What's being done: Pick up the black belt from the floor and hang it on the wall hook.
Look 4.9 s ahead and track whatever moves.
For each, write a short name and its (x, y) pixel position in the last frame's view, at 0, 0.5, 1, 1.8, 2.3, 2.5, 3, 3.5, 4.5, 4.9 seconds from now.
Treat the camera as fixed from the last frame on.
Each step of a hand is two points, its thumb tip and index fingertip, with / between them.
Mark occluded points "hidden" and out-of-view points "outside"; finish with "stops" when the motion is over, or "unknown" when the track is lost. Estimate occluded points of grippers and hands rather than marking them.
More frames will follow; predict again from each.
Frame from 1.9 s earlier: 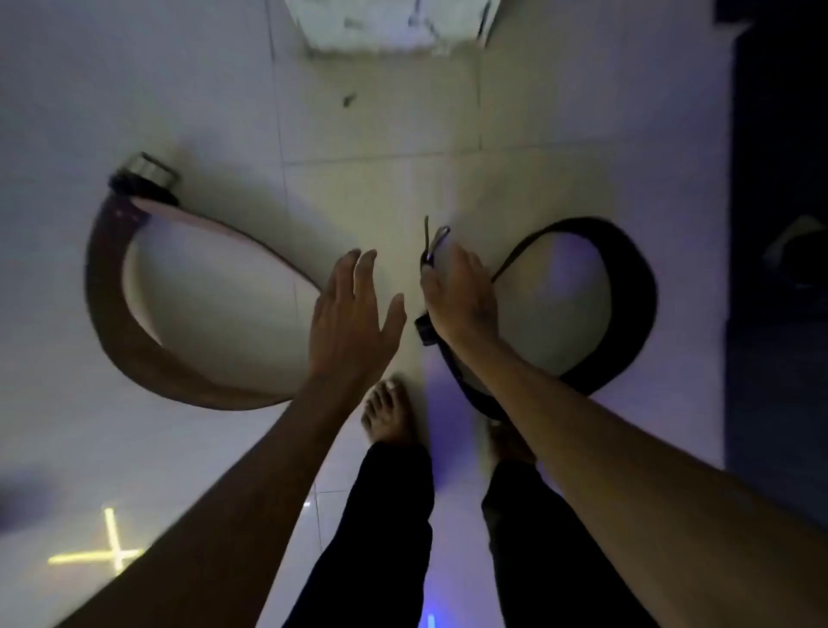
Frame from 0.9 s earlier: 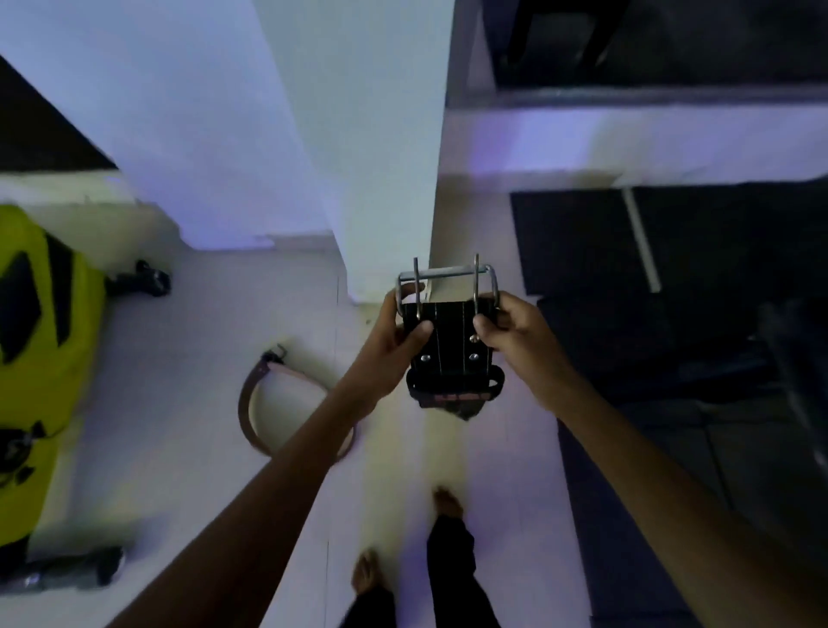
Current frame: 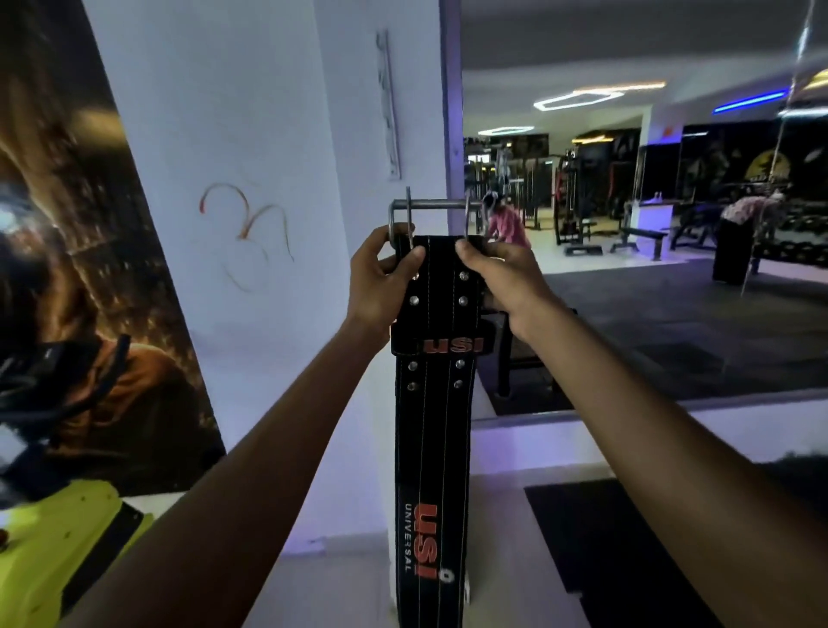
black USI weightlifting belt: (433, 479) (422, 416) (426, 393) (409, 398) (414, 387) (414, 386) (409, 368) (414, 354) (430, 373) (430, 382)
left hand: (421, 251)/(417, 239) (374, 140)/(367, 133) (383, 121)/(376, 111) (367, 145)/(363, 139) (367, 138)/(362, 131) (365, 133)/(359, 126) (354, 107)/(363, 116) (397, 326)/(401, 320) (422, 383)/(425, 381) (369, 187)/(359, 182)
right hand: (454, 240)/(454, 249) (440, 243)/(450, 208) (432, 419)/(441, 411) (421, 411)/(424, 405) (418, 393)/(433, 395) (443, 206)/(450, 197) (412, 118)/(419, 110) (416, 98)/(421, 86) (442, 140)/(448, 126) (442, 168)/(449, 159)

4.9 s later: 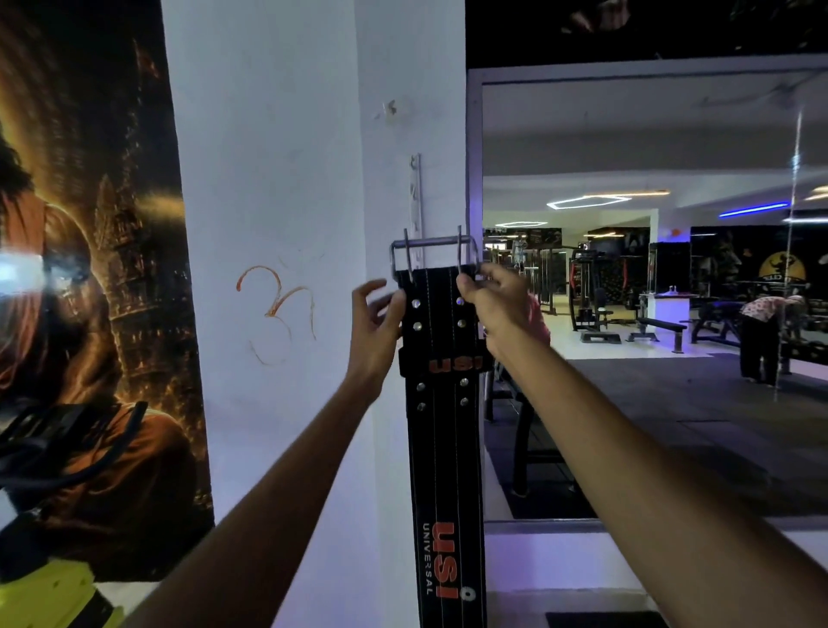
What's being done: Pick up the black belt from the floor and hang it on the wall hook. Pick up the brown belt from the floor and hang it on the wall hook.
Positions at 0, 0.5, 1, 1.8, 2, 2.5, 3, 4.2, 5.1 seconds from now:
black USI weightlifting belt: (445, 492) (543, 439) (427, 368) (408, 321) (414, 320) (418, 325) (417, 327) (395, 349) (395, 349)
left hand: (397, 293)/(388, 286) (425, 302)/(424, 276) (409, 305)/(412, 300) (402, 261)/(404, 255) (405, 266)/(406, 260) (405, 267)/(399, 264) (404, 268)/(398, 272) outside outside
right hand: (465, 280)/(472, 270) (473, 295)/(470, 276) (442, 296)/(446, 288) (427, 257)/(429, 252) (428, 262)/(430, 255) (427, 264)/(435, 254) (434, 260)/(440, 251) outside outside

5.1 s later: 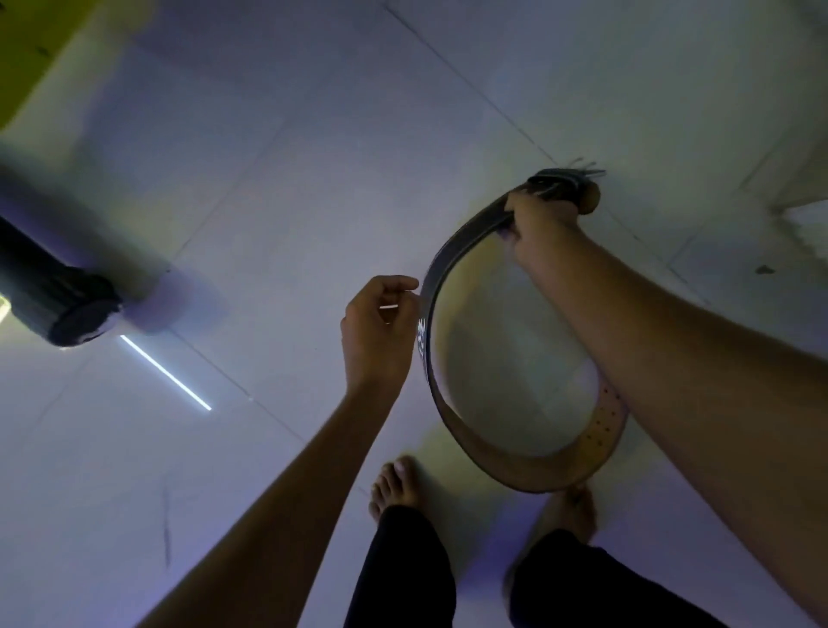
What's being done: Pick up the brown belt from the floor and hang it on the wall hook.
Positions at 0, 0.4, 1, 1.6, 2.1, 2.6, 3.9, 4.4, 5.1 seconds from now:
brown and black Rishi Fitness belt: (446, 414) outside hidden hidden hidden hidden hidden hidden hidden
left hand: (404, 302)/(418, 287) outside/(761, 115) unknown
right hand: (514, 199)/(522, 204) outside unknown

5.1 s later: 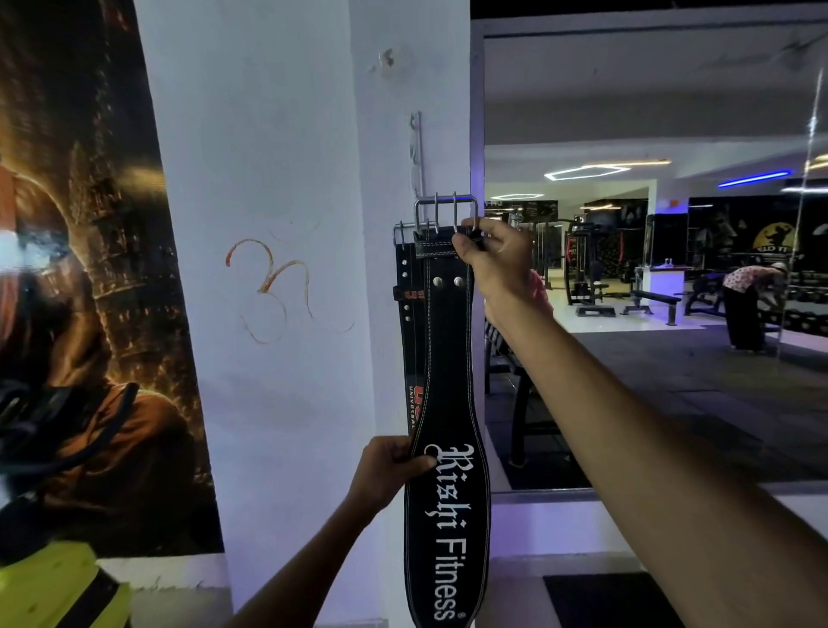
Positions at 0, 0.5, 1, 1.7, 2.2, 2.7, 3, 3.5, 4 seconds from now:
brown and black Rishi Fitness belt: (448, 479) (442, 470) (455, 429) (422, 340) (411, 311) (421, 302) (420, 303) (419, 302) (417, 313)
left hand: (432, 466)/(432, 464) (425, 257)/(411, 247) (446, 240)/(440, 207) (408, 194)/(397, 170) (405, 178)/(395, 156) (412, 173)/(398, 158) (411, 165)/(401, 166) (404, 166)/(403, 173) (398, 199)/(394, 199)
right hand: (458, 242)/(465, 226) (451, 250)/(458, 236) (472, 230)/(486, 211) (426, 182)/(424, 174) (417, 171)/(417, 165) (420, 164)/(428, 154) (417, 160)/(426, 159) (422, 162)/(432, 158) (423, 198)/(428, 185)

